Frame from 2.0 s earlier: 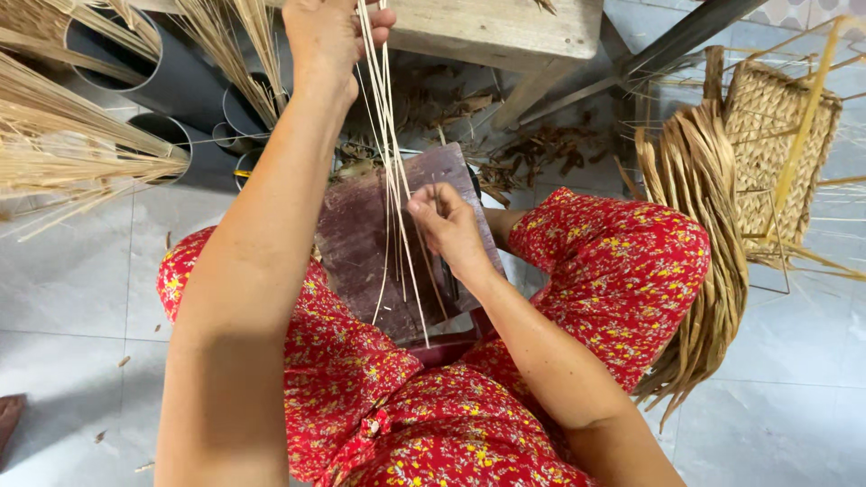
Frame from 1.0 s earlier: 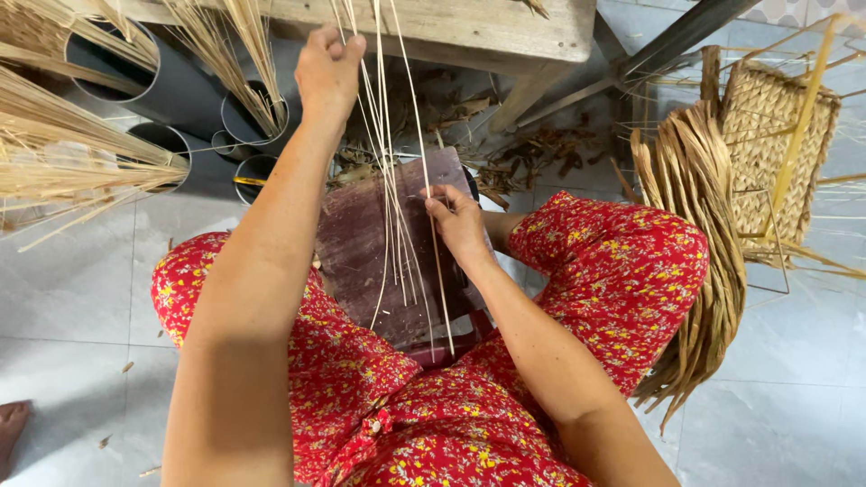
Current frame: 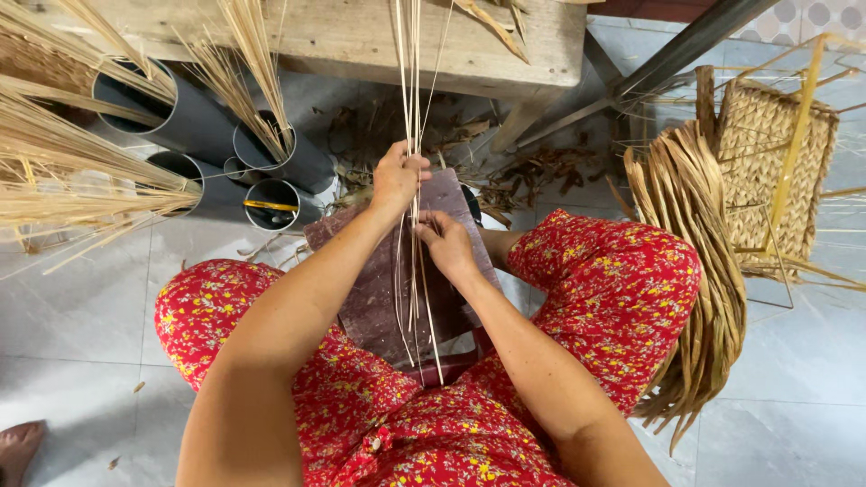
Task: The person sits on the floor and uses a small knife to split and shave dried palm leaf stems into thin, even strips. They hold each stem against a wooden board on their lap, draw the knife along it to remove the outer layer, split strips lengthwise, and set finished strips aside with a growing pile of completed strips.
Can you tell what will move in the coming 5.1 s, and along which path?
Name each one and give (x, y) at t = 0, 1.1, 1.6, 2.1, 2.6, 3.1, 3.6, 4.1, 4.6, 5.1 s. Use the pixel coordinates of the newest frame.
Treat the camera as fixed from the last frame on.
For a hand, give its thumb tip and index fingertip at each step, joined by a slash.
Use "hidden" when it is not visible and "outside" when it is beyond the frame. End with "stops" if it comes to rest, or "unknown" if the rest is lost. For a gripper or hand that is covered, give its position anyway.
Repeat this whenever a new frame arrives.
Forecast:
small black-handled knife: hidden (407, 307) (422, 295) (422, 297) (421, 275) (454, 267) (507, 255) (489, 272) (472, 290) (454, 307)
bunch of thin pale strips: (413, 176) (404, 114) (409, 103) (407, 116) (406, 130) (412, 140) (401, 183) stops
long pale palm strip: hidden hidden hidden hidden outside (282, 61) (401, 219) (332, 303) (390, 251) (390, 265)
left hand: (423, 144)/(422, 130) outside unknown
right hand: (412, 220)/(412, 209) (386, 312)/(374, 309) (399, 296)/(388, 296) (398, 295)/(387, 293) (403, 276)/(390, 275) (412, 263)/(395, 260) (508, 257)/(503, 190) (378, 296)/(362, 292) (404, 303)/(389, 282) (460, 299)/(438, 251)

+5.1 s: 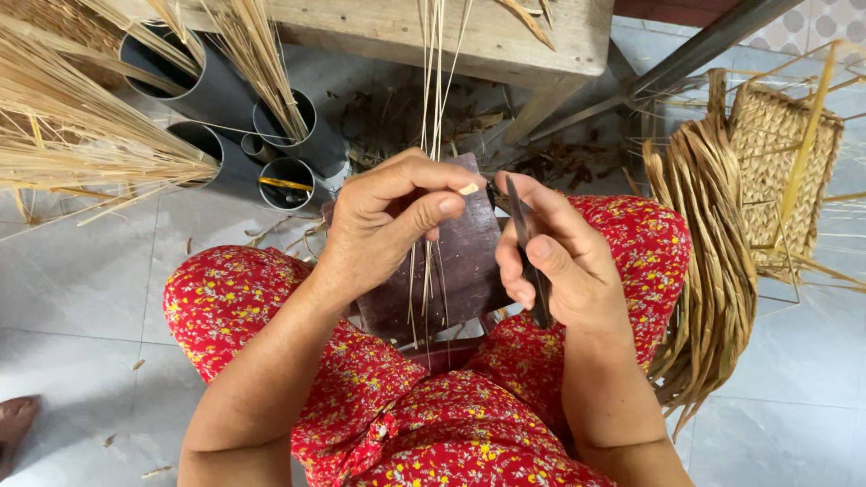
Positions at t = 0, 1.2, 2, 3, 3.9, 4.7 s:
small black-handled knife: (528, 250) (495, 276) (488, 278) (483, 269) (498, 276) (485, 267)
long pale palm strip: (453, 192) (365, 232) (352, 237) (338, 239) (374, 244) (413, 242)
left hand: (457, 199)/(469, 184) (448, 238)/(448, 226) (446, 241)/(444, 232) (446, 239)/(441, 229) (451, 242)/(445, 236) (450, 240)/(453, 241)
right hand: (540, 237)/(507, 183) (510, 256)/(476, 229) (501, 260)/(478, 239) (496, 251)/(480, 239) (504, 245)/(488, 228) (493, 242)/(480, 227)

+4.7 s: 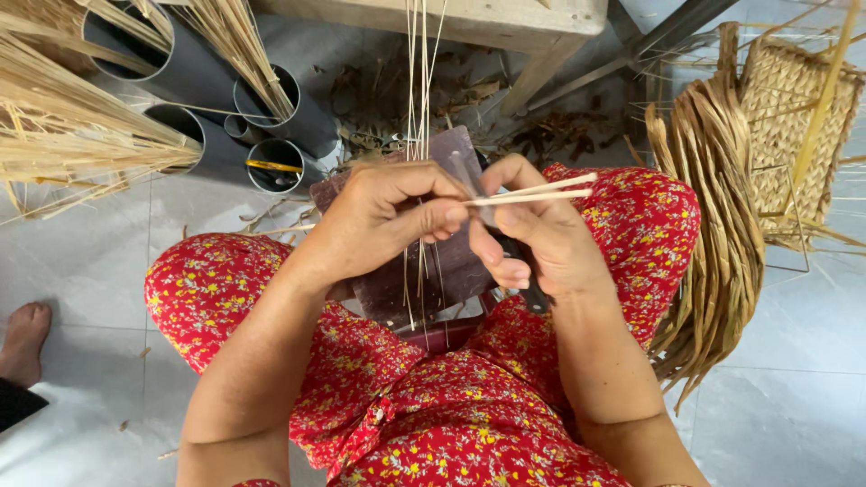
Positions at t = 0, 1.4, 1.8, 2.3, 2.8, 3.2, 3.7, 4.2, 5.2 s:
small black-handled knife: (501, 237) outside (482, 278) (611, 110) (552, 133) (613, 81) (603, 74) (629, 51) hidden
long pale palm strip: (419, 211) outside (494, 207) (518, 212) (483, 226) (480, 238) (470, 257) (473, 235) (356, 211)
left hand: (461, 208)/(464, 209) (477, 298)/(499, 296) (446, 315)/(456, 339) (420, 367)/(418, 390) (475, 256)/(496, 238) (472, 251)/(483, 270) (447, 301)/(465, 300) (468, 250)/(484, 261) (368, 198)/(387, 199)
right hand: (510, 208)/(494, 192) (803, 340)/(853, 332) (476, 287)/(496, 262) (589, 127)/(619, 103) (546, 144)/(577, 103) (600, 92)/(630, 57) (593, 89)/(622, 46) (616, 65)/(643, 22) (508, 105)/(496, 101)

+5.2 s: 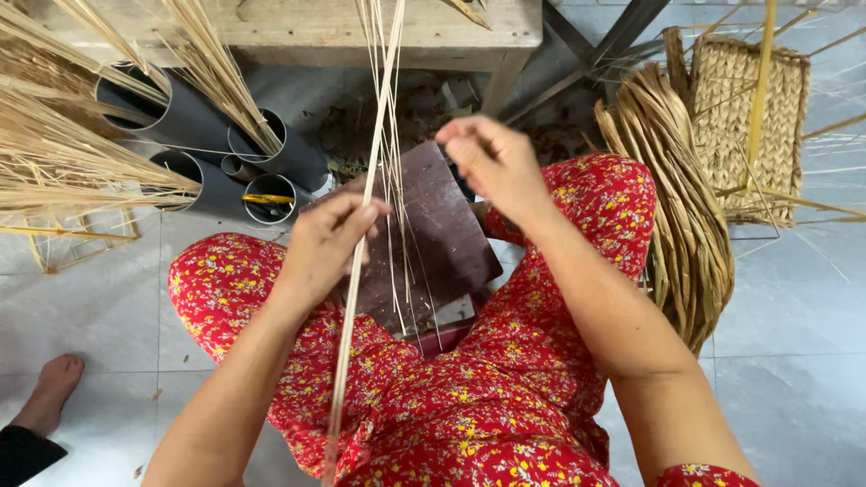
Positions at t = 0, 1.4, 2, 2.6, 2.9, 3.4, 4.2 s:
small black-handled knife: hidden (549, 119) (477, 143) (496, 141) (528, 140) (502, 149) (503, 148)
long pale palm strip: (363, 223) (517, 157) (452, 163) (481, 164) (503, 165) (483, 175) (433, 129)
long pale palm strip: hidden (371, 151) (373, 164) (363, 167) (355, 173) (354, 172) (327, 129)
left hand: (371, 212)/(384, 213) (323, 44)/(325, 32) (351, 81)/(348, 58) (334, 75)/(326, 57) (321, 65)/(316, 64) (348, 97)/(327, 63) (446, 141)/(446, 143)
right hand: (458, 140)/(452, 138) (536, 77)/(529, 73) (462, 143)/(466, 133) (478, 131)/(476, 126) (505, 119)/(497, 118) (477, 129)/(476, 127) (478, 129)/(466, 127)

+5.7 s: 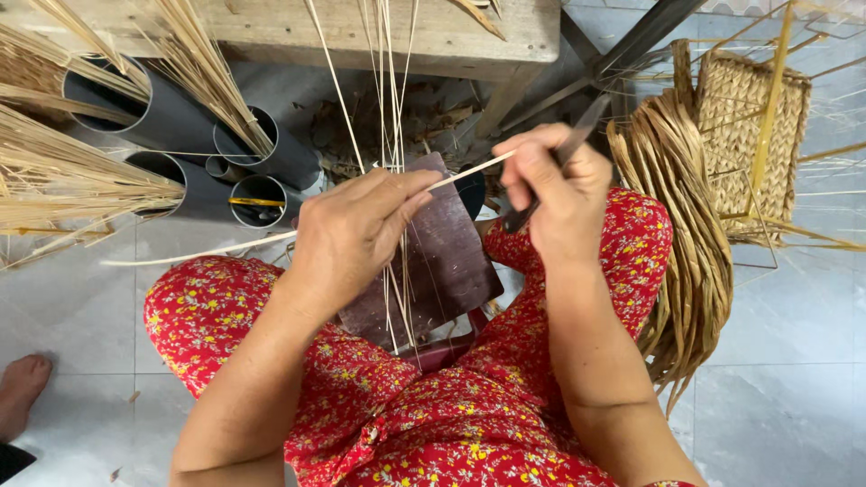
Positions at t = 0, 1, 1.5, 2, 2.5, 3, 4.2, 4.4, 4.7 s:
small black-handled knife: (559, 160) (635, 137) (521, 185) (423, 227) (519, 171) (495, 196) (712, 158) (589, 170) (451, 268)
long pale palm strip: (440, 184) (462, 141) (420, 94) (230, 156) (229, 225) (223, 287) (335, 172) (258, 172) (371, 134)
left hand: (428, 197)/(431, 171) (360, 173)/(359, 159) (375, 152)/(393, 138) (168, 131)/(182, 122) (295, 231)/(326, 227) (416, 219)/(416, 187) (259, 200)/(258, 182) (274, 161)/(277, 143) (371, 105)/(377, 90)
right hand: (534, 146)/(518, 152) (657, 90)/(631, 93) (432, 203)/(417, 184) (397, 237)/(391, 229) (485, 163)/(480, 172) (452, 201)/(440, 194) (782, 116)/(769, 95) (615, 140)/(592, 114) (412, 217)/(398, 198)

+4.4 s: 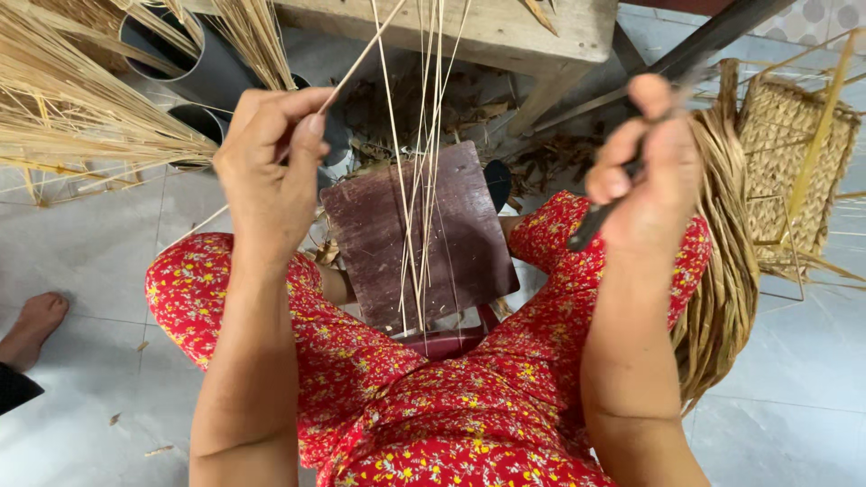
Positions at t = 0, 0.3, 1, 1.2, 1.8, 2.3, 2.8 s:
small black-handled knife: (633, 165) (478, 250) (494, 174) (483, 168) (489, 167) (496, 165) (587, 153)
long pale palm strip: (314, 119) (423, 99) (477, 138) (471, 138) stops
long pale palm strip: (395, 142) (395, 142) (395, 142) (392, 139) (392, 130) (267, 80) (110, 108)
left hand: (322, 118)/(328, 99) (423, 73)/(430, 59) (394, 114)/(377, 105) (401, 131)/(400, 128) (395, 70)/(394, 49) (213, 7)/(222, 10) (99, 80)/(156, 93)
right hand: (665, 136)/(644, 107) (446, 194)/(433, 173) (478, 168)/(484, 171) (474, 170)/(481, 169) (424, 192)/(416, 189) (472, 172)/(471, 171) (553, 131)/(554, 129)

